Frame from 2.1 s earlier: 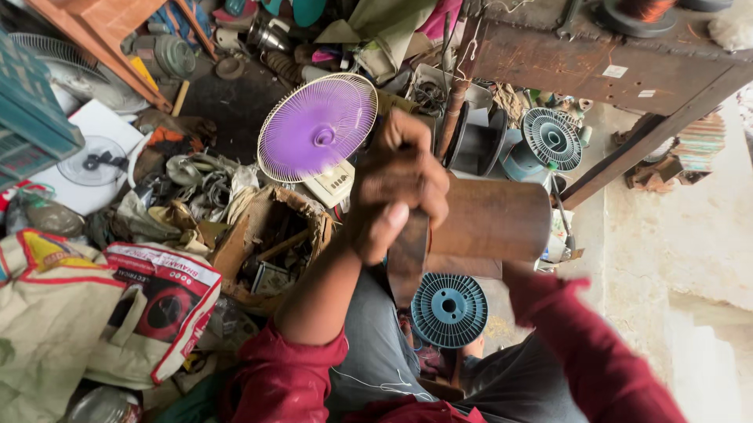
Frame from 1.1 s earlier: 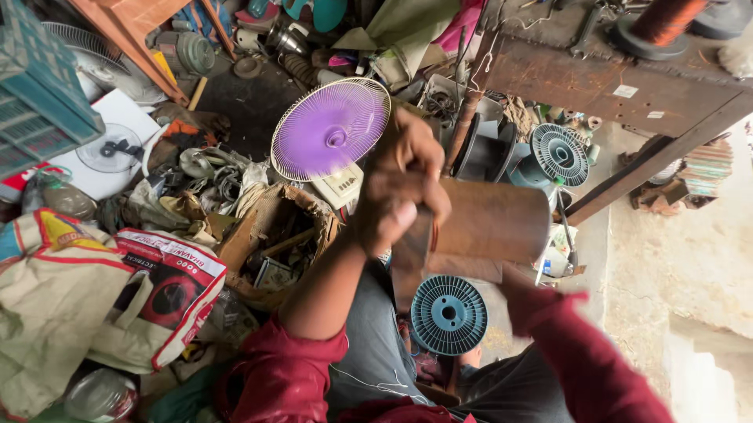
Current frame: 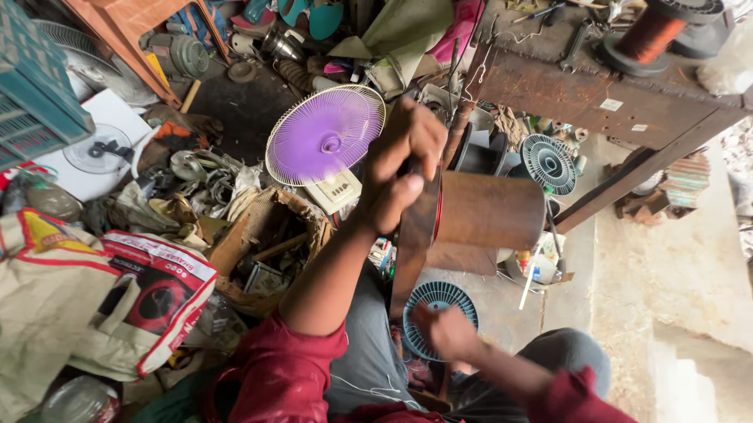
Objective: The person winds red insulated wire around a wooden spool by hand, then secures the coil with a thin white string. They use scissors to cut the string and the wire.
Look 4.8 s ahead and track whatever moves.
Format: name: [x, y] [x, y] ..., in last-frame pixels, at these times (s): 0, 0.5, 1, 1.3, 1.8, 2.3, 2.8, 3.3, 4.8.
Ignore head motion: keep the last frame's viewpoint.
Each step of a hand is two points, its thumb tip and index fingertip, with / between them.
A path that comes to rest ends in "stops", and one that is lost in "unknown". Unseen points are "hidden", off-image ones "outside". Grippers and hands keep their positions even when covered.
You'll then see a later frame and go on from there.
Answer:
wooden winding spool: [464, 215] [480, 245] [464, 231] [473, 238] [476, 225] [476, 217] [467, 264] [476, 222] [489, 285]
red insulated wire: [439, 214] [461, 241] [431, 237] [441, 245] [453, 225] [451, 217] [440, 253] [452, 220] hidden
left hand: [423, 181]/[422, 169] [441, 230]/[425, 194] [417, 210]/[436, 215] [427, 226]/[444, 232] [441, 199]/[449, 202] [439, 187]/[440, 183] [416, 256]/[421, 256] [436, 194]/[439, 191] [441, 295]/[441, 291]
right hand: [420, 337]/[404, 315] [505, 124]/[486, 115] [452, 198]/[445, 197] [463, 173]/[459, 171] [548, 69]/[554, 70] [592, 262]/[577, 232] [448, 259]/[449, 254] [500, 393]/[516, 364] [521, 105]/[519, 92]

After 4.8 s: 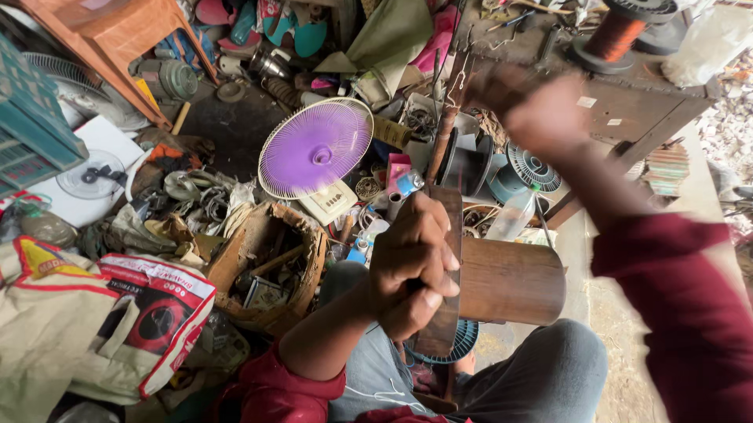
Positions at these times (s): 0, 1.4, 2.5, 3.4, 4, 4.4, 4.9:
wooden winding spool: [480, 278] [450, 232] [452, 253] [452, 286] [448, 301] [452, 302] [445, 286]
red insulated wire: hidden [426, 231] [424, 248] [415, 290] [413, 318] [420, 318] [409, 292]
left hand: [435, 292]/[435, 288] [405, 215]/[405, 215] [403, 245]/[405, 242] [423, 262]/[423, 257] [421, 298]/[412, 283] [423, 293]/[410, 278] [414, 253]/[388, 246]
right hand: [501, 108]/[498, 95] [425, 290]/[422, 293] [448, 250]/[450, 242] [439, 279]/[441, 271] [477, 193]/[468, 188] [574, 124]/[570, 123] [430, 243]/[426, 234]

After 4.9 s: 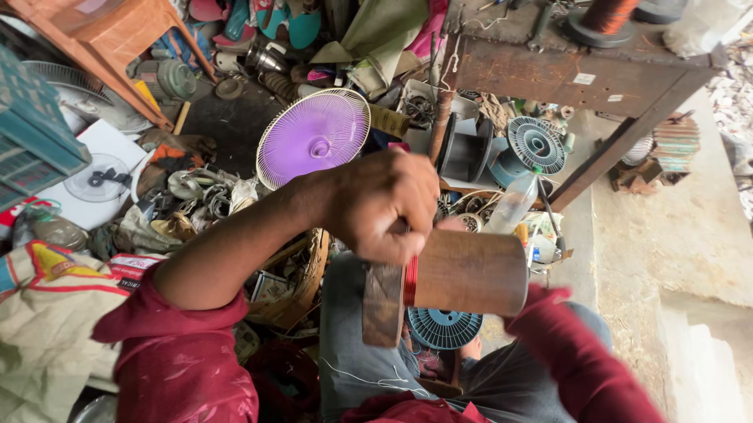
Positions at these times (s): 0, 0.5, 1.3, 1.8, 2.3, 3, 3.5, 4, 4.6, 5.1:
wooden winding spool: [441, 273] [432, 248] [443, 201] [430, 193] [440, 205] [434, 196] [452, 225] [435, 209] [463, 255] [441, 218]
red insulated wire: [411, 280] [406, 257] [419, 198] [406, 189] [415, 198] [410, 194] [428, 229] [415, 212] [439, 262] [422, 221]
left hand: [409, 241]/[383, 235] [372, 230]/[392, 233] [399, 125]/[413, 155] [381, 116]/[399, 149] [387, 120]/[412, 151] [389, 121]/[407, 154] [412, 180]/[424, 196] [388, 153]/[407, 173] [417, 227]/[434, 234] [396, 169]/[412, 182]
right hand: [432, 231]/[428, 222] [421, 367]/[421, 366] [459, 353]/[459, 357] [477, 318]/[458, 300] [489, 315]/[456, 294] [446, 248]/[458, 226] [478, 85]/[469, 75] [439, 393]/[428, 384] [466, 132]/[458, 126] [421, 296]/[415, 288]

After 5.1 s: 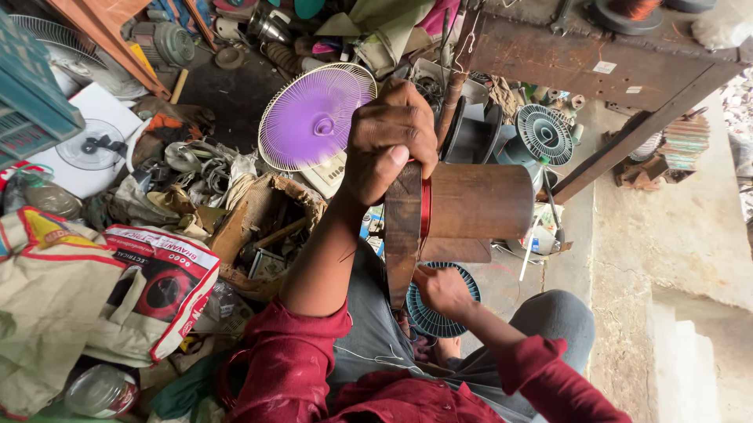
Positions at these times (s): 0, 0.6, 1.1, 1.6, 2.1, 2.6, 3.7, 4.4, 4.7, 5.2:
wooden winding spool: [451, 206] [453, 203] [453, 201] [458, 195] [472, 221] [439, 205] [442, 205] [470, 268] [450, 211] [466, 220]
red insulated wire: [426, 207] [423, 206] [426, 202] [434, 190] [443, 222] [412, 206] [419, 200] [441, 270] [427, 210] [439, 218]
left hand: [408, 151]/[422, 167] [410, 148]/[424, 166] [413, 142]/[426, 163] [417, 127]/[431, 148] [430, 176]/[443, 188] [391, 148]/[409, 166] [399, 145]/[414, 164] [426, 238]/[438, 249] [409, 150]/[426, 170] [424, 161]/[438, 185]
right hand: [418, 281]/[413, 273] [407, 285]/[408, 285] [413, 290]/[410, 293] [450, 352]/[454, 360] [497, 92]/[492, 75] [425, 311]/[419, 309] [416, 322]/[416, 321] [469, 144]/[474, 130] [410, 336]/[401, 329] [485, 106]/[479, 98]

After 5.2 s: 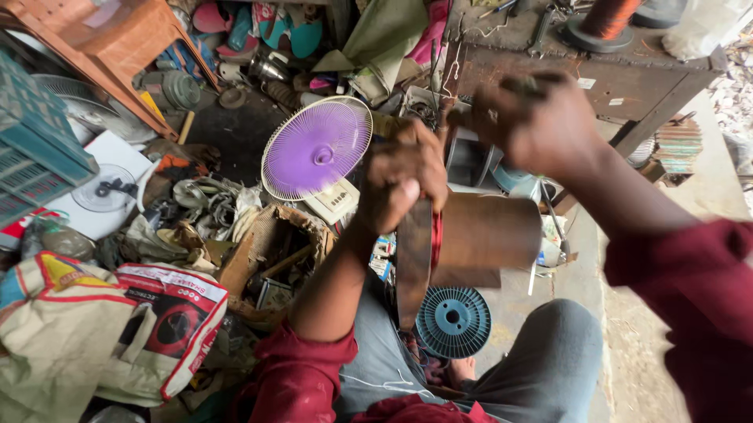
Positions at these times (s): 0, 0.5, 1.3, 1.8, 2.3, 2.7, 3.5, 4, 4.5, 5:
wooden winding spool: [461, 237] [442, 219] [452, 247] [465, 235] [447, 242] [469, 236] [454, 217] [468, 294] [447, 220] [473, 292]
red insulated wire: [437, 237] [423, 222] [430, 254] [443, 233] [427, 244] [447, 237] [433, 216] [439, 307] [421, 219] [441, 303]
left hand: [415, 184]/[432, 206] [396, 165]/[414, 183] [406, 208]/[425, 226] [428, 183]/[438, 202] [404, 196]/[419, 213] [431, 190]/[446, 210] [410, 161]/[427, 181] [418, 274]/[427, 285] [398, 163]/[417, 180] [423, 270]/[438, 285]
right hand: [473, 128]/[466, 121] [417, 371]/[417, 361] [428, 288]/[432, 290] [513, 197]/[489, 187] [433, 327]/[427, 320] [511, 290]/[494, 277] [485, 399]/[476, 374] [463, 205]/[454, 190] [497, 394]/[480, 369] [444, 237]/[440, 220]

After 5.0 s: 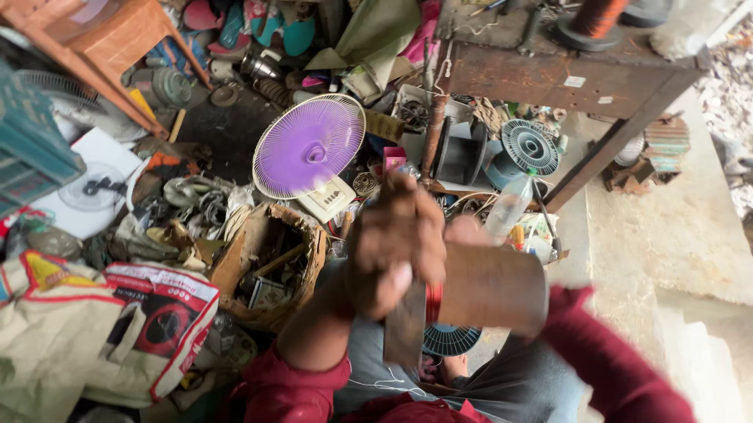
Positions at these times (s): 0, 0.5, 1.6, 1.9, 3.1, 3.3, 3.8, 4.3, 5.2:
wooden winding spool: [462, 287] [449, 223] [456, 263] [450, 282] [428, 230] [437, 218] [447, 301] [429, 221] [426, 196]
red insulated wire: [433, 300] [426, 226] [432, 273] [428, 288] [409, 232] [416, 219] [422, 304] [406, 223] [405, 195]
left hand: [413, 265]/[428, 281] [400, 170]/[419, 190] [411, 232]/[425, 249] [402, 255]/[416, 267] [378, 179]/[399, 199] [391, 165]/[408, 184] [395, 272]/[408, 288] [379, 162]/[399, 186] [376, 133]/[399, 146]
right hand: [437, 235]/[433, 218] [481, 354]/[472, 342] [484, 190]/[464, 175] [437, 238]/[433, 234] [434, 352]/[421, 358] [497, 397]/[475, 387] [450, 214]/[447, 206] [466, 393]/[457, 383] [438, 375]/[433, 373]

